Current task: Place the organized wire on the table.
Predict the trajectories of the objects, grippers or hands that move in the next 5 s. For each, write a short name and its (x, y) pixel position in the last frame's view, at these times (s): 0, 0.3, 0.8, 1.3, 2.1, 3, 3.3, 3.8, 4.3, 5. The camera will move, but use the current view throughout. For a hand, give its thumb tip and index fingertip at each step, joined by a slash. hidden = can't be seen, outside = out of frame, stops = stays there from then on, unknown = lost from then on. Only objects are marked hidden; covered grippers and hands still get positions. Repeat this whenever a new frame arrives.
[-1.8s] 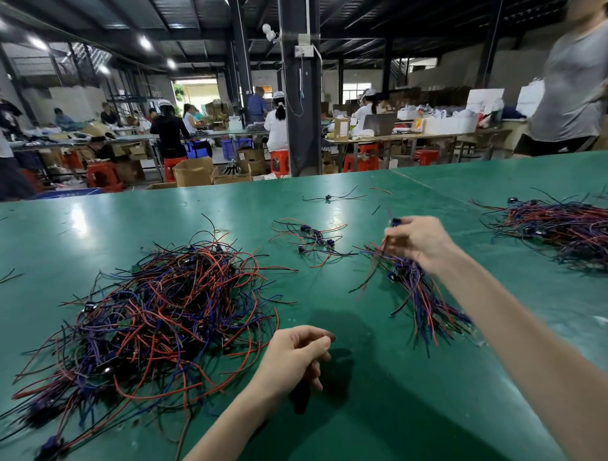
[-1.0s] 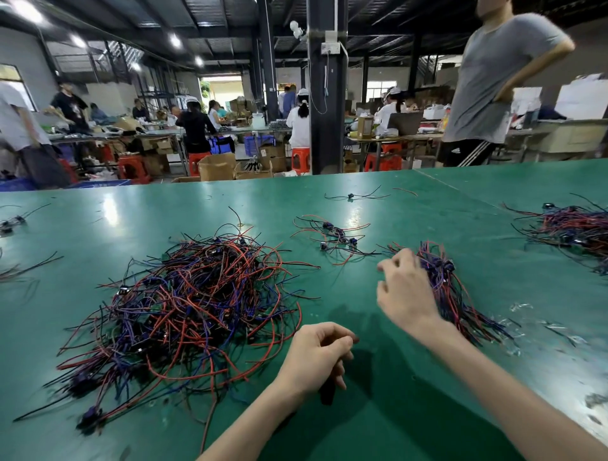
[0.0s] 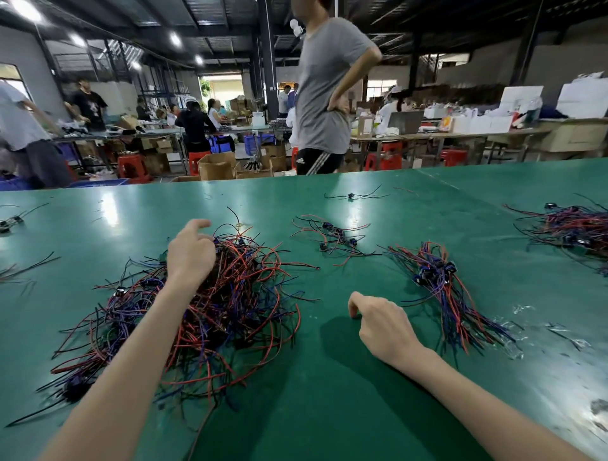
red, black and blue wire with switch: hidden hidden (230, 215) (333, 292) (327, 322) (337, 325) stops
left hand: (198, 242)/(207, 222) (217, 255)/(234, 249) (228, 197)/(230, 189) (345, 323)/(348, 314) (317, 310)/(314, 286) (337, 321)/(338, 318) (338, 330)/(340, 329) (336, 331)/(338, 332) (335, 333)/(345, 326) (336, 327)/(341, 326)
right hand: (371, 317)/(356, 309) (372, 315)/(354, 307) (370, 316)/(353, 310) (350, 285)/(336, 306) (332, 328)/(330, 329) (332, 320)/(331, 319) (334, 313)/(335, 316) (356, 291)/(353, 292) (370, 279)/(371, 282) (340, 316)/(341, 314)

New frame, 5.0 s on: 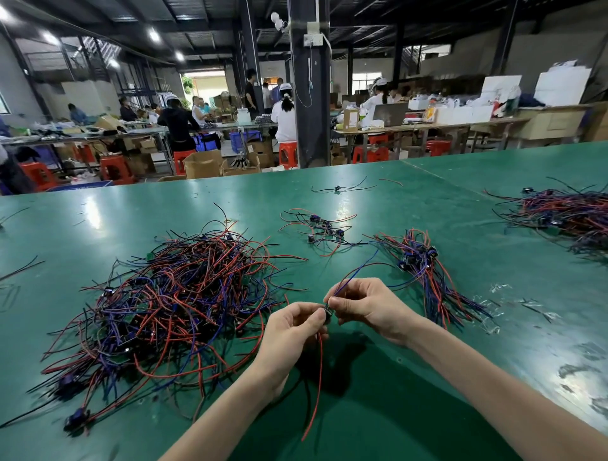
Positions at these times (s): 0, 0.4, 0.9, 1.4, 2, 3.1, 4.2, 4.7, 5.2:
red, black and blue wire with switch: (327, 315) (327, 317) (322, 321) (322, 334) (322, 338) (321, 346) (312, 346) stops
left hand: (323, 312)/(328, 312) (324, 313)/(330, 312) (326, 318)/(330, 316) (331, 317)/(336, 316) (332, 315)/(339, 317) (335, 319)/(340, 328) (328, 321)/(327, 329) stops
right hand: (326, 302)/(327, 300) (325, 303)/(326, 304) (327, 295)/(326, 297) (329, 293)/(325, 297) (325, 294)/(320, 299) (336, 280)/(331, 288) (351, 271)/(341, 279) (350, 267)/(346, 275) (353, 274)/(354, 270)

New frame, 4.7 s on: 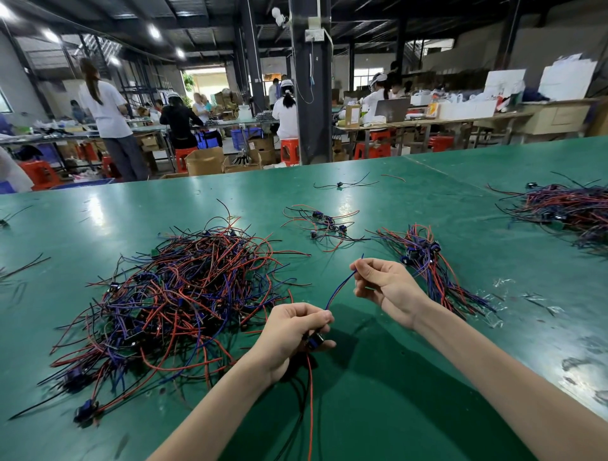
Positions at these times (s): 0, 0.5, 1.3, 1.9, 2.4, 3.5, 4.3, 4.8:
red, black and blue wire with switch: (315, 340) (315, 341) (320, 348) (322, 352) (320, 348) (321, 348) (323, 351) (317, 342)
left hand: (331, 316)/(332, 324) (333, 317)/(333, 325) (342, 326)/(340, 334) (349, 334)/(345, 340) (345, 328)/(345, 335) (346, 326)/(357, 322) (346, 331)/(357, 326) (337, 319)/(349, 319)
right hand: (354, 262)/(349, 269) (356, 269)/(357, 265) (356, 279)/(353, 278) (353, 279)/(349, 279) (368, 275)/(377, 272) (366, 267)/(376, 254) (362, 286)/(348, 286) (375, 270)/(368, 261)

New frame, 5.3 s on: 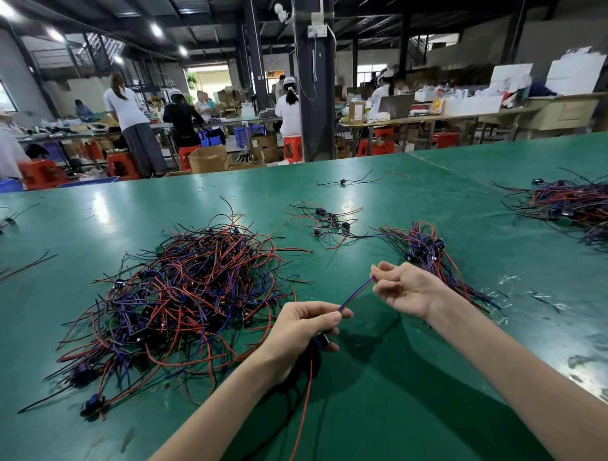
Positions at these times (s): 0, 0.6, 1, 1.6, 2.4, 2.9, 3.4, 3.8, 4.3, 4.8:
red, black and blue wire with switch: (321, 340) (325, 342) (323, 336) (321, 343) (317, 343) (307, 314) (309, 300) (312, 297) (310, 291) (315, 287)
left hand: (342, 318)/(353, 317) (351, 317)/(362, 316) (343, 313)/(355, 311) (343, 320)/(353, 321) (338, 316)/(348, 318) (308, 284)/(309, 287) (303, 279)/(302, 279) (311, 287)/(314, 283) (304, 283)/(300, 278) (312, 289)/(321, 281)
right hand: (370, 275)/(384, 267) (379, 280)/(366, 276) (359, 303)/(355, 294) (373, 266)/(387, 261) (353, 267)/(344, 270) (320, 297)/(311, 310) (306, 322)/(312, 323) (312, 318)/(314, 318) (311, 315)/(323, 312) (313, 311)/(327, 311)

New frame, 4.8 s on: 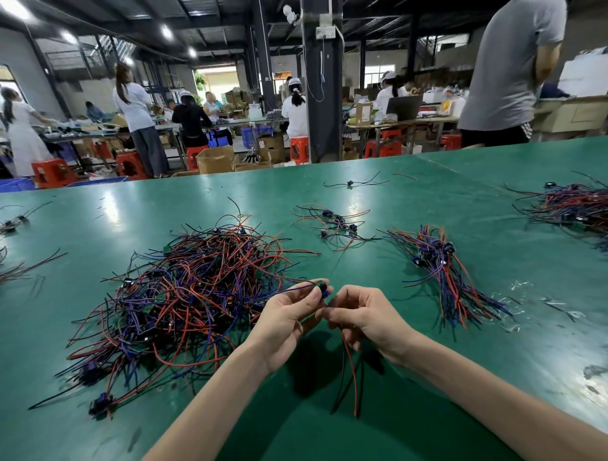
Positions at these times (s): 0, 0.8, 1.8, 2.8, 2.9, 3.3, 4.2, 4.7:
red, black and blue wire with switch: (322, 290) (323, 285) (290, 269) (278, 267) (282, 270) (282, 271) (292, 277) (288, 273)
left hand: (320, 292)/(329, 283) (325, 300)/(326, 289) (294, 277)/(293, 271) (281, 275)/(281, 271) (286, 277)/(285, 273) (286, 278)/(284, 274) (292, 285)/(290, 280) (288, 278)/(289, 280)
right hand: (320, 314)/(334, 314) (323, 303)/(334, 307) (307, 340)/(321, 337) (302, 358)/(304, 347) (302, 360)/(299, 356) (308, 353)/(303, 354) (323, 352)/(300, 353) (316, 348)/(296, 343)

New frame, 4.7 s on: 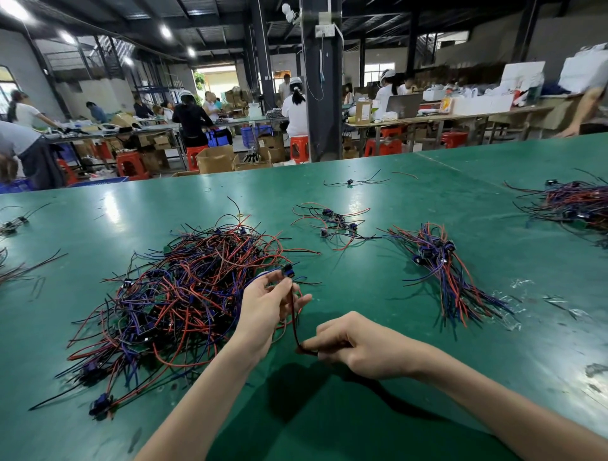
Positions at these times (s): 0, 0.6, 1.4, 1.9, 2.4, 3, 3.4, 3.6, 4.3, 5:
red, black and blue wire with switch: (288, 272) (294, 275) (273, 261) (303, 275) (325, 286) (323, 307) (334, 317) (343, 325) (436, 229) hidden
left hand: (288, 278)/(289, 279) (294, 281)/(295, 285) (276, 268)/(277, 268) (305, 283)/(306, 279) (314, 281)/(321, 273) (308, 281)/(315, 285) (276, 264)/(288, 271) (280, 277)/(291, 278) (299, 280)/(306, 279) (308, 291)/(315, 287)
right hand: (316, 348)/(297, 342) (322, 353)/(296, 355) (323, 345)/(311, 340) (314, 330)/(314, 346) (326, 313)/(327, 330) (321, 314)/(319, 323) (331, 328)/(332, 334) (341, 336)/(342, 344) (431, 234)/(443, 243) (420, 252)/(413, 238)

